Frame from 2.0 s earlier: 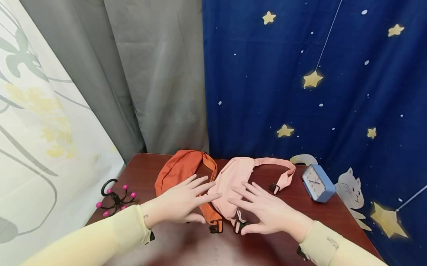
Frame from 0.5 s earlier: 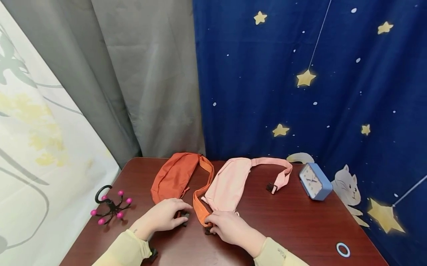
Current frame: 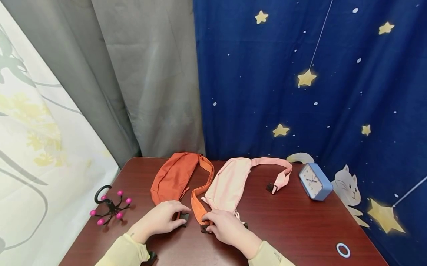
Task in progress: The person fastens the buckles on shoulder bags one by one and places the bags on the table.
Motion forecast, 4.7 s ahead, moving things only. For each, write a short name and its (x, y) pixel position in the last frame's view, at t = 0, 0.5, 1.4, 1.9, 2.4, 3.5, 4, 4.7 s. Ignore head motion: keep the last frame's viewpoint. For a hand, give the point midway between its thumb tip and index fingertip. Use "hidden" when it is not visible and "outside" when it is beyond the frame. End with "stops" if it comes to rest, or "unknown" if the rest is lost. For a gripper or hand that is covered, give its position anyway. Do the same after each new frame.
right hand: (201, 226) (198, 222) (192, 218) (188, 217) (188, 218) (185, 222) stops

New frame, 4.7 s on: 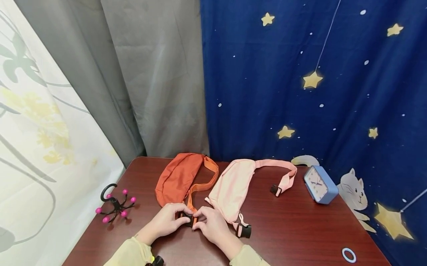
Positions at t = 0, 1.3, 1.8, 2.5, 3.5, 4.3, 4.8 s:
left hand: (187, 219) (188, 219) (189, 219) (193, 215) (231, 233) (241, 231) (239, 230)
right hand: (188, 223) (186, 222) (187, 222) (198, 207) (253, 190) (272, 187) (274, 189)

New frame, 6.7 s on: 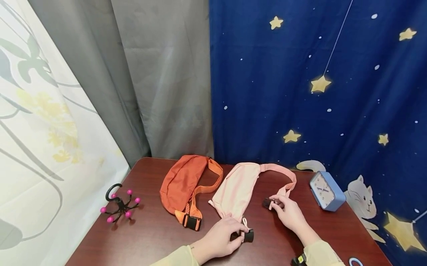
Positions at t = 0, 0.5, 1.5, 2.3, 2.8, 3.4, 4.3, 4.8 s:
right hand: (268, 202) (263, 215) (251, 232) (256, 230) (257, 230) (257, 232) (253, 236) (251, 236)

